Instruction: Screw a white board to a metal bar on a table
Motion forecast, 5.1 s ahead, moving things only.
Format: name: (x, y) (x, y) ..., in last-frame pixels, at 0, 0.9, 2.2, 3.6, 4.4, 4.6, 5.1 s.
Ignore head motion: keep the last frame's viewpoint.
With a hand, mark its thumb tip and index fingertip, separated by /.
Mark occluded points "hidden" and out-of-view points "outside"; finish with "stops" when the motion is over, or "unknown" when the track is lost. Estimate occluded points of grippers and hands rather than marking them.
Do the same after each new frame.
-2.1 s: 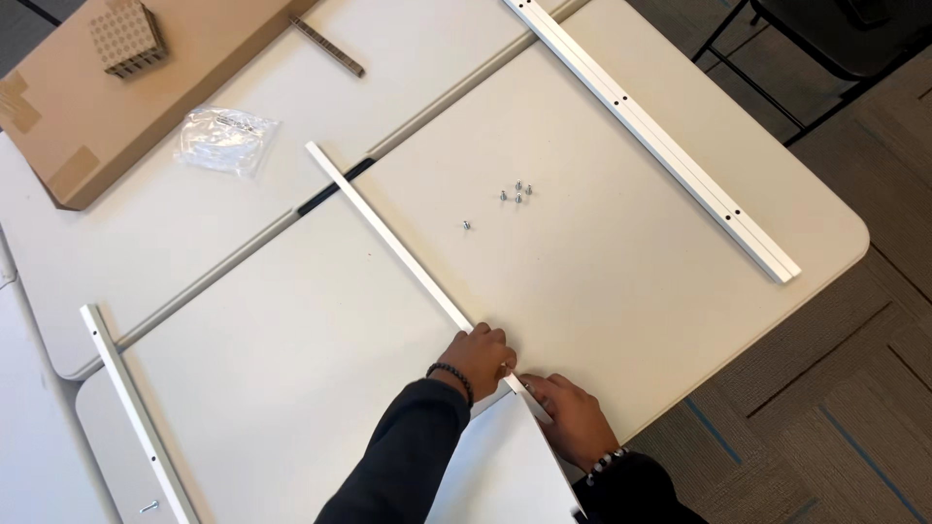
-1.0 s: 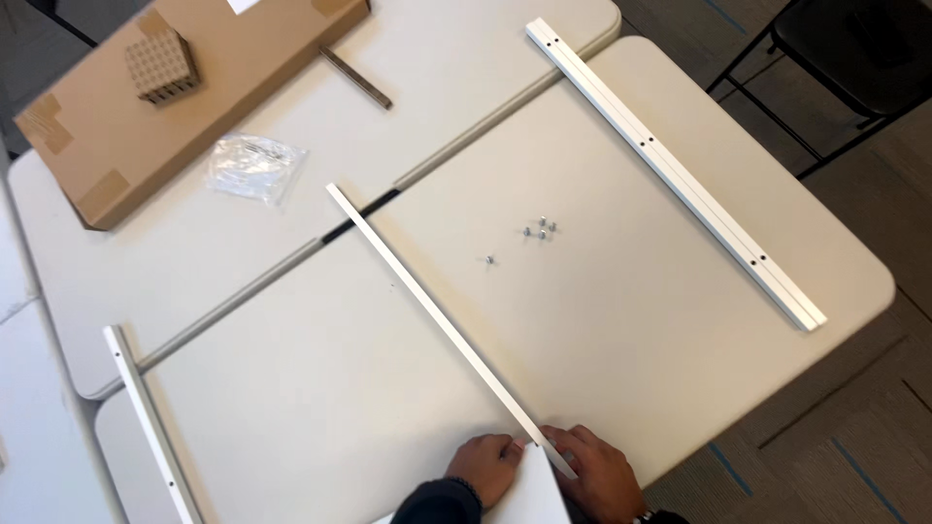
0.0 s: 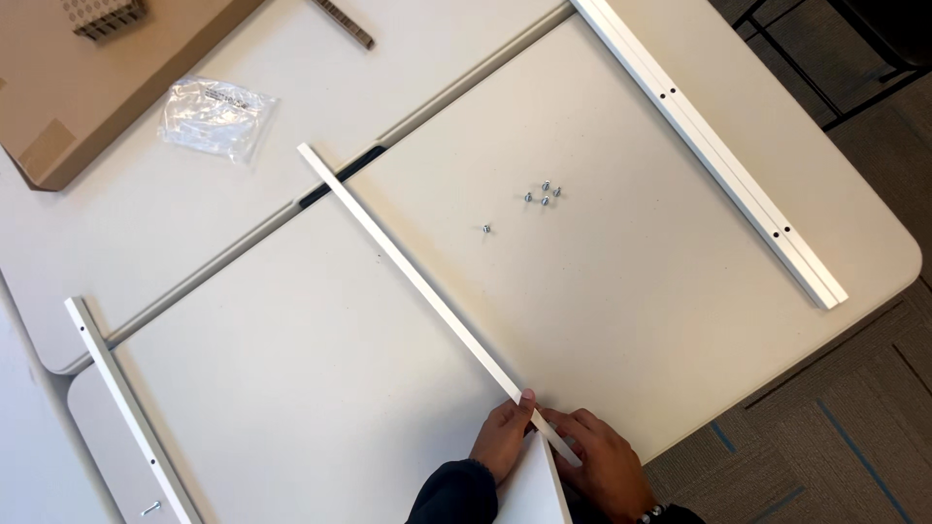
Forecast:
white shelf board: (527, 492) (500, 515) outside outside outside outside outside
white metal bar: (440, 306) (407, 316) (380, 325) (425, 335) (453, 378) (455, 376) (445, 376)
silver screw: hidden hidden (502, 438) (563, 468) (570, 487) (557, 489) (536, 488)
left hand: (527, 387)/(544, 421) (519, 422)/(511, 409) outside/(449, 482) outside/(447, 448) outside/(466, 466) outside/(475, 477) outside/(481, 495)
right hand: (551, 454)/(540, 410) (547, 441)/(531, 399) (519, 434)/(509, 391) (525, 423)/(513, 395) (531, 412)/(526, 417) (533, 409)/(528, 419) (525, 406)/(540, 424)

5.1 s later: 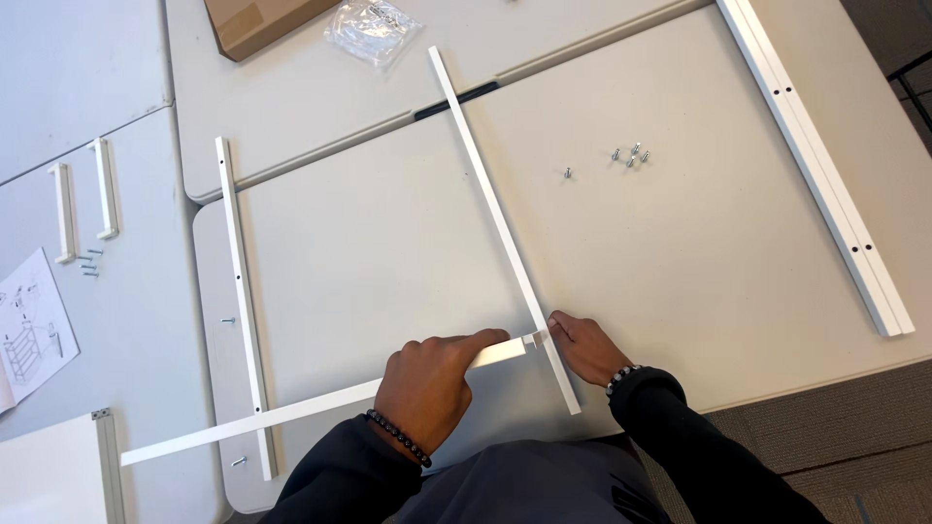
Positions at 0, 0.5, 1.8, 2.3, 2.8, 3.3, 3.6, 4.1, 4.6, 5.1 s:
white shelf board: (335, 399) (329, 385) (315, 408) (317, 409) (322, 406) (328, 420) stops
white metal bar: (504, 230) (497, 227) (486, 246) (490, 227) (493, 221) (493, 221) (493, 221) (493, 221) (479, 211) (476, 210)
silver screw: (552, 326) (544, 328) (540, 325) (540, 325) (540, 325) (531, 329) (513, 338) (493, 332) (472, 324) (466, 331)
left hand: (437, 380)/(501, 340) (430, 354)/(488, 324) (422, 393)/(488, 354) (436, 384)/(493, 353) (450, 371)/(494, 348) (438, 411)/(491, 377) (457, 420)/(489, 392) (461, 417)/(489, 388) stops
right hand: (553, 321)/(561, 343) (563, 335)/(549, 333) (552, 355)/(560, 349) (537, 373)/(542, 346) (555, 348)/(550, 326) (556, 320)/(553, 320) (549, 333)/(547, 332) (541, 329)/(537, 327) (517, 335)/(526, 323) (512, 335)/(525, 328)

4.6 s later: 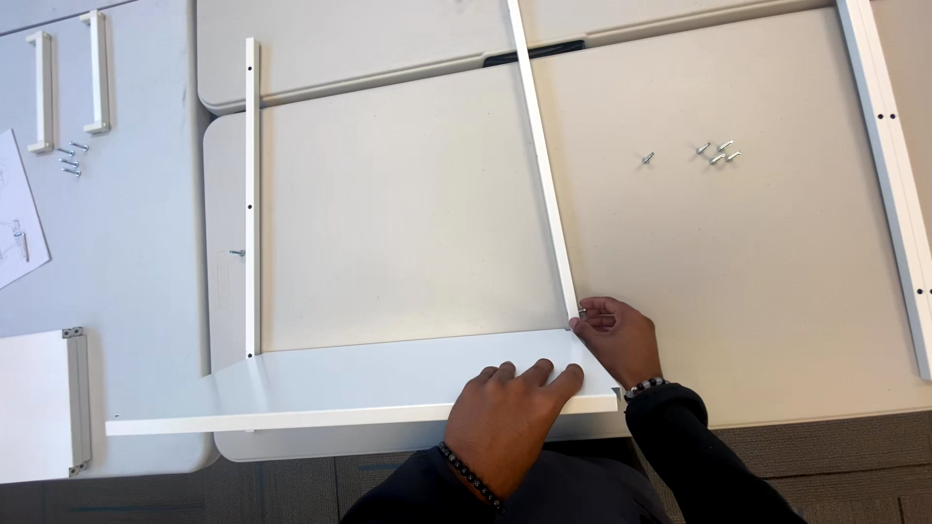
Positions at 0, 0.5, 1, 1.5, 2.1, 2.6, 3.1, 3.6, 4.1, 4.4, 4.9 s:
white shelf board: (384, 383) (384, 381) (395, 371) (396, 351) (426, 341) (432, 353) (425, 368) (424, 373) (429, 374) (435, 371) (439, 368)
white metal bar: (548, 182) (545, 179) (547, 170) (550, 174) (546, 170) (552, 172) (562, 197) (564, 199) (576, 193) stops
silver screw: (582, 310) (575, 317) (599, 317) (653, 312) (663, 305) (693, 317) (715, 324) (706, 326) (712, 326) (716, 323) (715, 312)
left hand: (530, 400)/(568, 375) (530, 396)/(564, 377) (514, 378)/(563, 353) (490, 341)/(558, 307) (489, 316)/(550, 277) (508, 334)/(574, 296) (512, 350)/(579, 309) (515, 350)/(583, 317) (520, 352)/(589, 313) (524, 354)/(595, 316) (527, 354)/(599, 312)
right hand: (574, 322)/(582, 310) (569, 321)/(579, 315) (592, 358)/(594, 319) (604, 332)/(607, 309) (596, 318)/(598, 294) (600, 322)/(603, 297) (619, 310)/(608, 310) (619, 304)/(609, 323) (624, 303)/(614, 318) (631, 306)/(612, 319) (632, 302)/(621, 312)

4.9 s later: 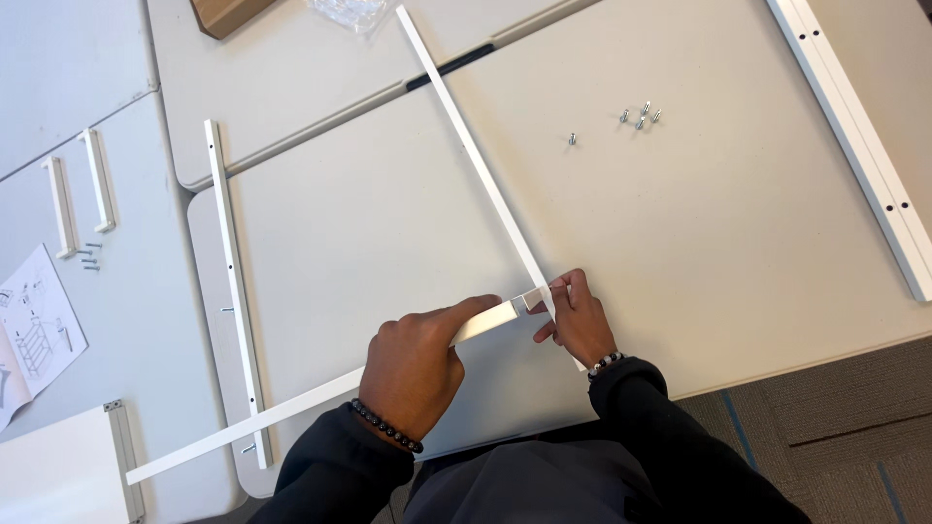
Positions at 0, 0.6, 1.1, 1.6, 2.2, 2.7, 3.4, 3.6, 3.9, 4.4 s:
white shelf board: (338, 386) (334, 387) (325, 388) (324, 386) (319, 386) (319, 382) (318, 383) (320, 385) (318, 384) (322, 377)

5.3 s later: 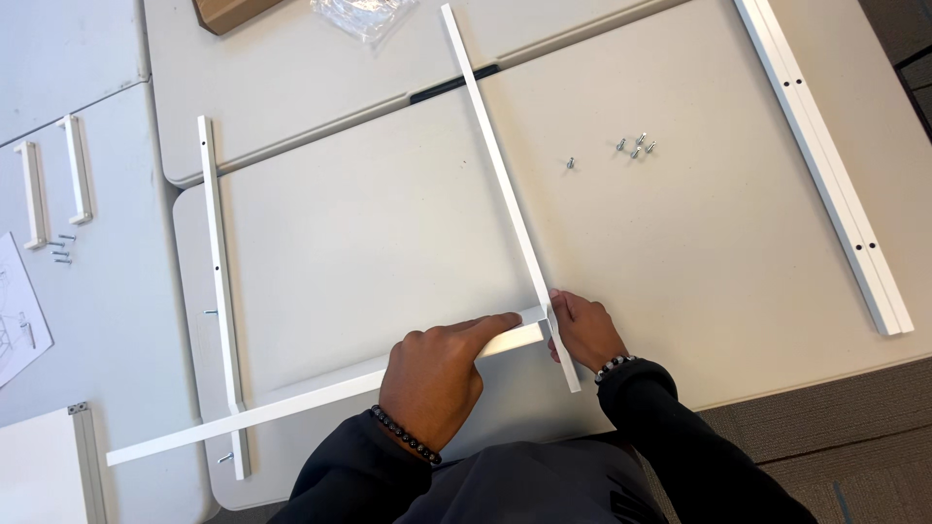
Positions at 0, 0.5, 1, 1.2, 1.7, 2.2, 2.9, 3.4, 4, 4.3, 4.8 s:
white shelf board: (332, 387) (332, 387) (335, 388) (336, 386) (339, 390) (334, 390) (344, 393) (356, 379) (358, 350) (359, 343) (362, 325)
left hand: (445, 369)/(514, 323) (445, 368)/(512, 321) (447, 369)/(515, 324) (448, 367)/(514, 323) (452, 374)/(517, 327) (439, 371)/(505, 322) (450, 379)/(511, 334) (467, 363)/(525, 324) (476, 320)/(515, 295) (483, 312)/(492, 275) (477, 308)/(472, 252)
right hand: (554, 292)/(551, 324) (555, 295)/(553, 313) (561, 296)/(554, 324) (558, 303)/(553, 316) (549, 304)/(546, 331) (552, 311)/(545, 318) (554, 307)/(569, 328) (560, 304)/(560, 313) (552, 329)/(554, 306) stops

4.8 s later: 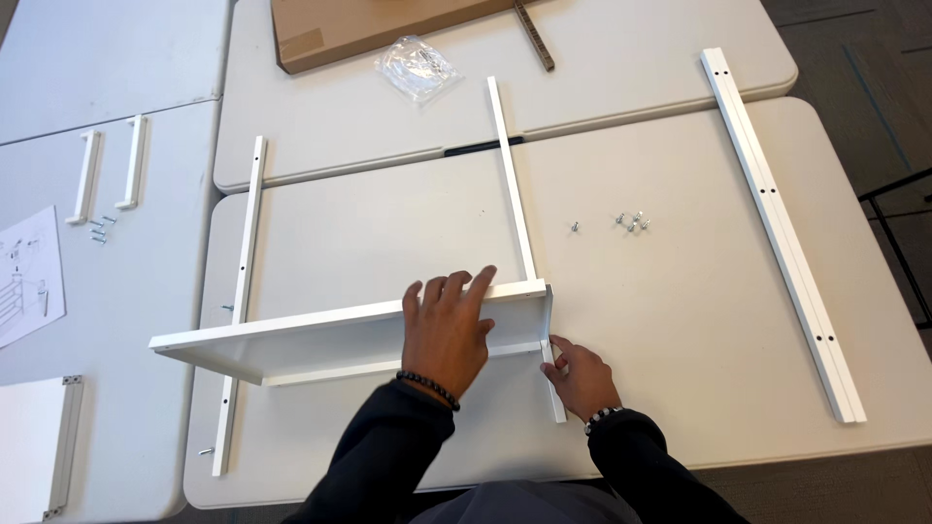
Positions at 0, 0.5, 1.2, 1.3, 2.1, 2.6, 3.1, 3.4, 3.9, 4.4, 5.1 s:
white shelf board: (371, 335) (393, 342) stops
white metal bar: (524, 249) (524, 189) stops
white metal bar: (242, 298) (242, 298) (242, 298) (242, 298) (246, 291) (255, 283) stops
silver screw: (205, 451) (205, 451) (205, 451) (204, 449) (195, 434) (212, 398) (234, 384) (226, 376) (239, 383) hidden hidden
left hand: (485, 324)/(489, 275) (452, 366)/(454, 373) (213, 458)/(215, 460) (205, 461)/(202, 453) (194, 437)/(187, 438) (209, 400)/(217, 392) (223, 384)/(233, 375) (229, 382)/(232, 379) (238, 378)/(238, 384) stops
right hand: (547, 367)/(552, 340) (495, 369)/(506, 387) (243, 436)/(258, 446) (231, 436)/(244, 447) (222, 421)/(238, 429) (240, 403)/(239, 416) (244, 403)/(242, 412) (245, 403)/(244, 412) (242, 405)/(245, 409) (237, 411)/(240, 416) (227, 408)/(242, 410)

